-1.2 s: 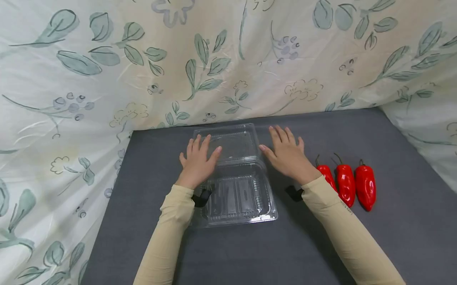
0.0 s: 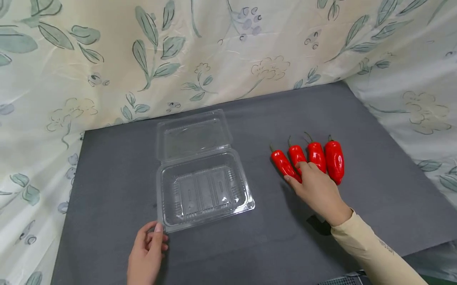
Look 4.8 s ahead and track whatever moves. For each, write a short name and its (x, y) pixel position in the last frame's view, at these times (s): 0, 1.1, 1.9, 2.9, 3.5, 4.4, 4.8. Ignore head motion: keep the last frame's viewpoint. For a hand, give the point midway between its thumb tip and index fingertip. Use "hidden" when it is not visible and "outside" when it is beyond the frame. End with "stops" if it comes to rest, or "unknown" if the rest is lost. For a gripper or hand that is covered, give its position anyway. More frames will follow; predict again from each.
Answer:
red chili pepper: (285, 166) (280, 163) (256, 148) (200, 174) (198, 178) (200, 179) (203, 178)
right hand: (295, 178) (287, 176) (263, 159) (205, 176) (204, 180) (206, 181) (210, 169)

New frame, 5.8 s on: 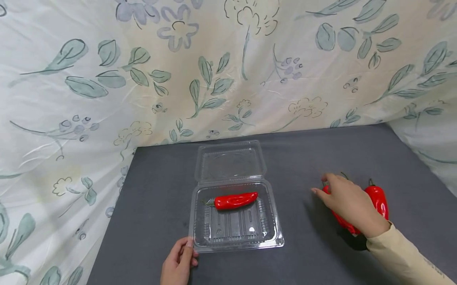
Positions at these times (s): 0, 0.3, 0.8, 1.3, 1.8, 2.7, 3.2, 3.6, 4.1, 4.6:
red chili pepper: (335, 208) (335, 208) (338, 202) (335, 200) (320, 189) (259, 180) (231, 204) (232, 214) stops
left hand: (194, 239) (191, 237) (191, 228) stops
right hand: (319, 190) (326, 201) (332, 206) (335, 203) (323, 193) (264, 184) (237, 209) (235, 220) stops

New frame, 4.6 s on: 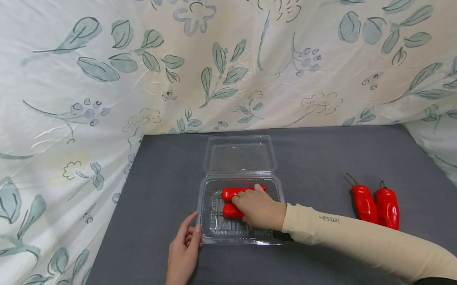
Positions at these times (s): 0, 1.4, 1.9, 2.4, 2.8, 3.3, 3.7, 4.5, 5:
red chili pepper: (242, 211) (251, 216) stops
red chili pepper: (365, 205) (365, 205) (365, 205) (365, 205) (368, 210) (369, 212) (356, 202) (305, 175) (272, 181)
right hand: (241, 215) (296, 189) (339, 184) (358, 192) (363, 199) (364, 202) (349, 192) (298, 173) (266, 184)

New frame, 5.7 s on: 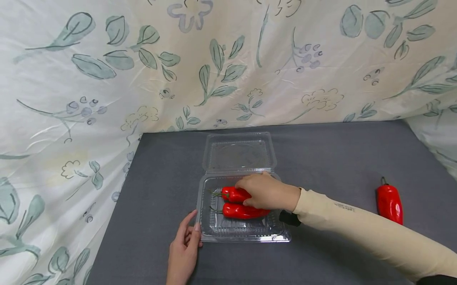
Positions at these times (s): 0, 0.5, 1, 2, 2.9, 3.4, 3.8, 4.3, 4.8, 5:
red chili pepper: (248, 196) (245, 204) (246, 207) (250, 208) stops
plump red chili pepper: (390, 205) (390, 205) (390, 205) (390, 205) (390, 205) (393, 207) (392, 208) (376, 193) (317, 172) (288, 170)
right hand: (241, 199) (240, 207) (241, 210) (314, 180) (389, 195) (395, 201) (397, 203) (376, 184) (314, 168) (287, 170)

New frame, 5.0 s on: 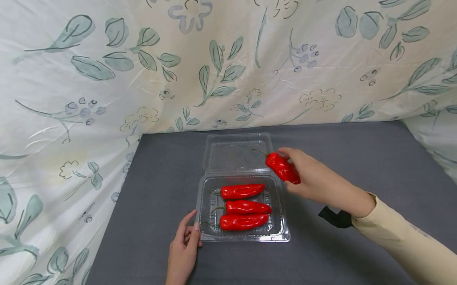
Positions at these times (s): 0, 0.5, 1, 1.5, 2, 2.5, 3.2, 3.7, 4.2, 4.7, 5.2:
plump red chili pepper: (285, 169) (248, 188) (248, 194) (248, 196) (248, 198) (261, 199) stops
clear plastic clamshell container: (241, 192) (241, 192) (241, 192) (241, 192) (241, 192) (241, 192) (241, 192) (242, 190) (249, 188) (258, 196) (260, 204)
left hand: (199, 217) (199, 216) (200, 216) (200, 216) (199, 216) (200, 216) (200, 215) (200, 215) (208, 214) (216, 212) (208, 212)
right hand: (285, 170) (244, 188) (241, 193) (241, 198) (242, 199) (259, 162) (277, 156) (274, 147) (285, 146) (299, 167) (307, 192)

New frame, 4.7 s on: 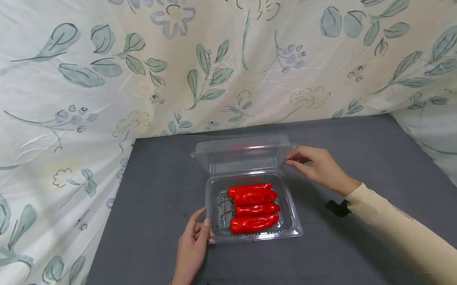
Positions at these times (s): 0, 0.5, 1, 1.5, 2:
right hand: (289, 165) (297, 189) (297, 197) (303, 215) (297, 235)

